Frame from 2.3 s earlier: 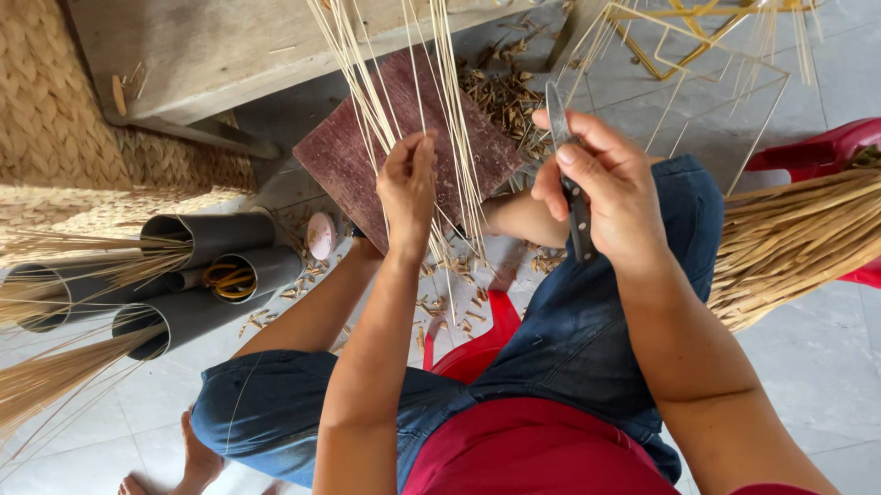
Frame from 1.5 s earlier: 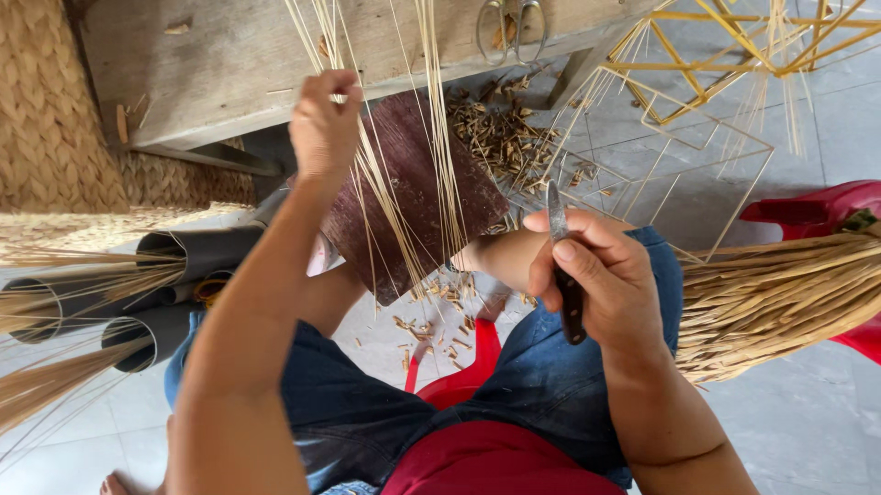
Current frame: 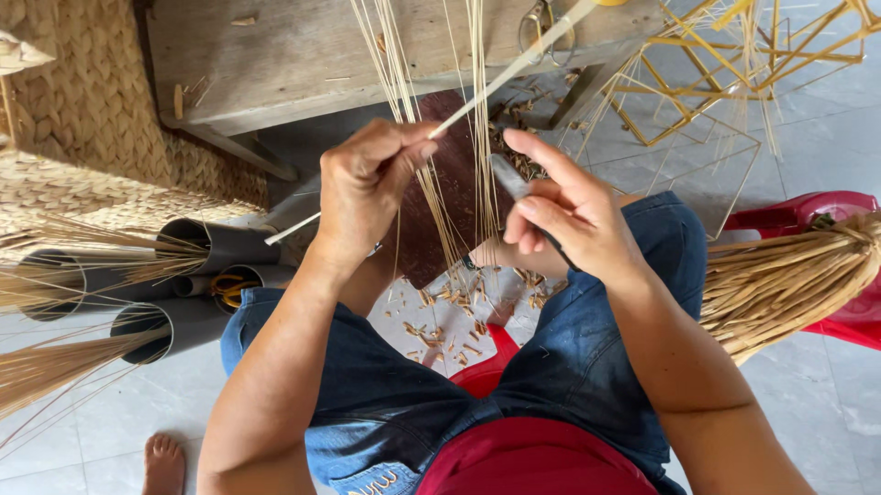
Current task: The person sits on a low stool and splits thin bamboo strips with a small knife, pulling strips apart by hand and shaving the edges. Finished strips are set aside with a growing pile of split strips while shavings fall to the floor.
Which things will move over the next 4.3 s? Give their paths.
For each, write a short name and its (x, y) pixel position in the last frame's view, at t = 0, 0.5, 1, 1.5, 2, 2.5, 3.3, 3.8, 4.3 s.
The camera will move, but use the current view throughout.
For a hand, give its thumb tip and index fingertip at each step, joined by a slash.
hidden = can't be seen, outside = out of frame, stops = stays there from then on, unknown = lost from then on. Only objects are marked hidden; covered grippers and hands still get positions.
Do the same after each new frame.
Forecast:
small knife with black handle: (531, 209) (505, 194) (584, 142) (658, 118) (468, 223) (474, 232) (450, 271) (539, 211) (536, 226)
long thin bamboo strip: (443, 127) (502, 151) (494, 137) (390, 107) (396, 107) (405, 133) (351, 90) (512, 152) (540, 181)
left hand: (430, 147)/(437, 133) (436, 197)/(444, 179) (403, 190)/(407, 183) (374, 135)/(383, 126) (346, 10)/(357, 37) (361, 45)/(371, 61) (334, 45)/(344, 51) (493, 171)/(497, 162) (501, 204)/(504, 188)
right hand: (529, 204)/(517, 145) (499, 181)/(486, 149) (583, 125)/(583, 87) (668, 87)/(657, 58) (434, 225)/(430, 223) (443, 226)/(437, 229) (439, 287)/(435, 285) (539, 196)/(515, 136) (535, 215)/(511, 167)

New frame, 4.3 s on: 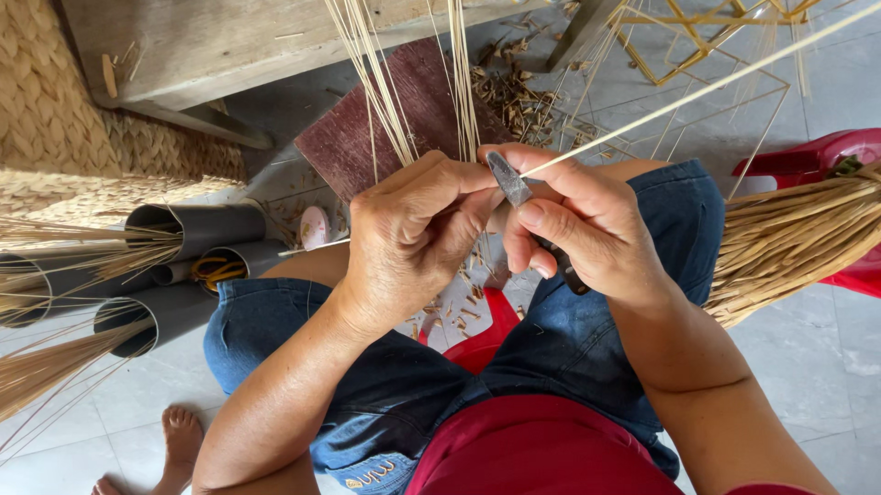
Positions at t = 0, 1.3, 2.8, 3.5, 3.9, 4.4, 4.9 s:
small knife with black handle: (534, 220) (572, 197) (567, 187) (582, 175) (607, 158) (762, 120) (549, 178)
long thin bamboo strip: (537, 168) (513, 180) (502, 176) (499, 179) (490, 176) (410, 157) (485, 153)
left hand: (492, 198)/(494, 180) (471, 205)/(477, 187) (464, 209)/(469, 194) (446, 215)/(462, 189) (427, 216)/(439, 194) (364, 180)/(372, 166) (438, 192)/(442, 168)
right hand: (532, 207)/(502, 149) (571, 180)/(535, 144) (568, 170)/(531, 141) (583, 149)/(546, 131) (615, 125)/(582, 101) (806, 29)/(789, 12) (537, 154)/(503, 115)

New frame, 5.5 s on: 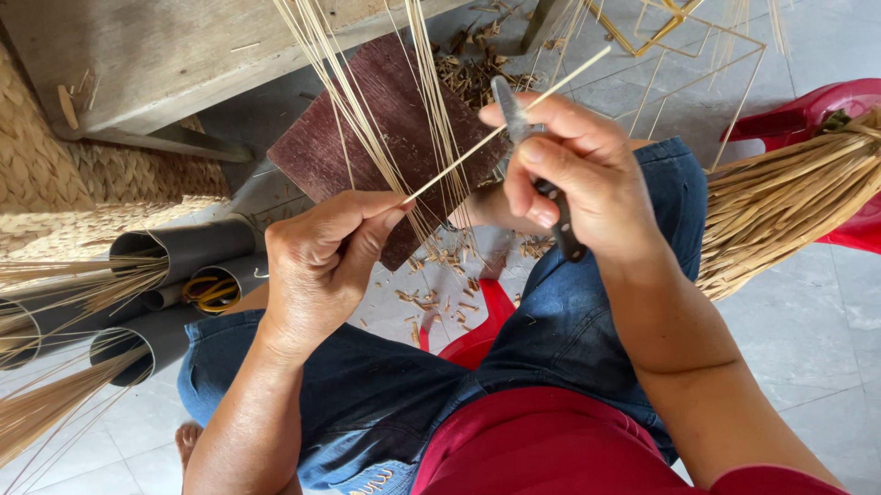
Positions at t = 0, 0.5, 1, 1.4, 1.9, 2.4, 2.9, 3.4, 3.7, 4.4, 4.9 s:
small knife with black handle: (535, 168) (587, 157) (509, 188) (560, 152) (636, 109) (498, 199) (515, 174) (514, 161) (518, 155) (509, 143) (503, 180)
long thin bamboo strip: (413, 198) (397, 187) (415, 200) (408, 207) (388, 181) (443, 164) (384, 139) (433, 77) (530, 96) (500, 92) (458, 95)
left hand: (398, 214)/(403, 200) (383, 202)/(390, 190) (407, 215)/(412, 202) (401, 218)/(405, 204) (376, 198)/(381, 192) (417, 191)/(424, 179) (367, 171)/(376, 163) (474, 187)/(461, 170) (521, 213)/(511, 199) (506, 205)/(497, 189) (474, 207)/(468, 183)
right hand: (532, 142)/(494, 112) (592, 113)/(568, 46) (501, 171)/(462, 145) (561, 121)/(526, 98) (657, 61)/outside (482, 183)/(452, 122) (496, 159)/(499, 68) (517, 131)/(488, 90) (531, 129)/(497, 109) (516, 138)/(484, 133) (497, 175)/(473, 120)

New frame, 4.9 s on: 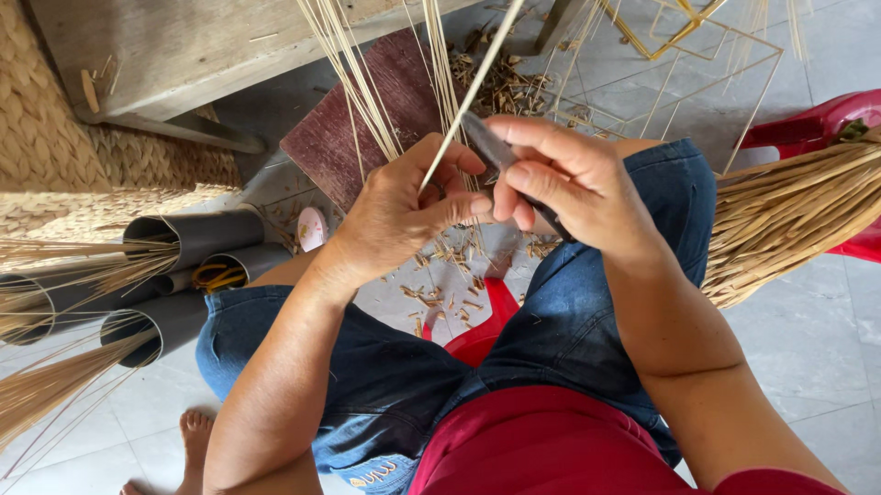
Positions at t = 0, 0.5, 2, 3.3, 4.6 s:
small knife with black handle: (515, 175) (532, 169) (617, 148) (502, 183) (549, 152)
long thin bamboo strip: (474, 88) (528, 101) (511, 121) hidden (524, 110)
left hand: (485, 200)/(480, 177) (463, 179)/(474, 168) (433, 184)/(444, 183) unknown
right hand: (510, 169)/(487, 114) (520, 160)/(496, 107) (617, 114)/(603, 54) (490, 171)/(455, 144) (543, 144)/(531, 80)

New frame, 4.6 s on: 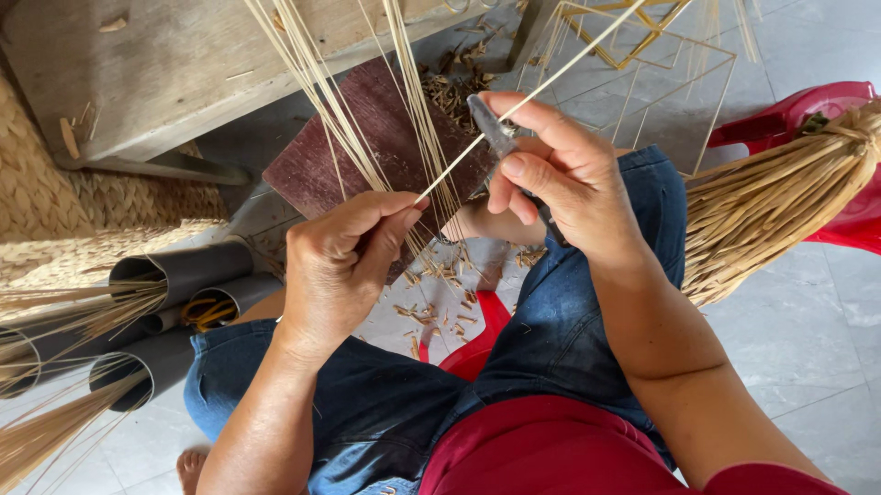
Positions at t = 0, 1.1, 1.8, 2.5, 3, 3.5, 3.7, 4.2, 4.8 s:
small knife with black handle: (516, 168) (505, 176) (501, 174) (585, 125) (598, 117) (490, 192) (495, 179) (484, 195) (553, 149)
long thin bamboo strip: (489, 129) (445, 170) (432, 177) (426, 169) (416, 176) (432, 194) (443, 198) (427, 197) (423, 213)
left hand: (412, 215)/(416, 196) (398, 220)/(408, 202) (392, 218)/(403, 201) (321, 239)/(332, 220) (302, 247)/(322, 225) (434, 208)/(445, 179) (445, 207)/(460, 181) (429, 210)/(439, 185) (415, 227)/(430, 204)
right hand: (510, 161)/(493, 100) (507, 162)/(484, 118) (499, 163)/(476, 118) (583, 104)/(570, 56) (589, 102)/(582, 59) (486, 191)/(465, 145) (500, 174)/(480, 143) (489, 187)/(463, 131) (553, 137)/(528, 106)

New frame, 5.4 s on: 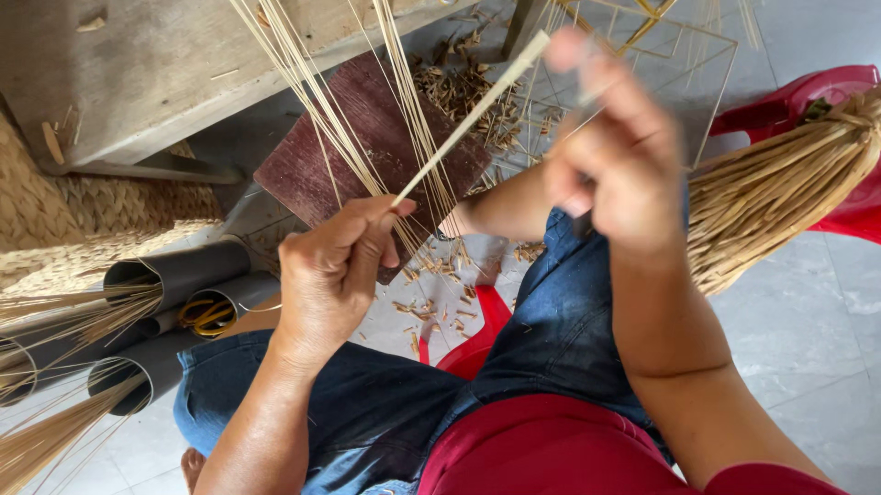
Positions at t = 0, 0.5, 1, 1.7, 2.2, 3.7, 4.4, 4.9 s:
small knife with black handle: (586, 140) (539, 157) (617, 120) (515, 169) (628, 104) (519, 163) (575, 125) (545, 136)
long thin bamboo strip: (392, 206) (408, 227) (389, 212) (402, 226) (372, 214) (362, 220) (312, 243) (377, 203)
left hand: (388, 215)/(403, 204) (407, 238)/(422, 227) (381, 226)/(400, 222) (399, 234)/(415, 228) (371, 227)/(389, 220) (371, 219)/(378, 199) (375, 201)/(379, 185) (383, 212)/(388, 193)
right hand: (586, 128)/(574, 64) (537, 147)/(511, 111) (636, 97)/(622, 30) (517, 159)/(498, 107) (623, 91)/(613, 28) (519, 153)/(507, 91) (560, 104)/(545, 54) (531, 126)/(511, 90)

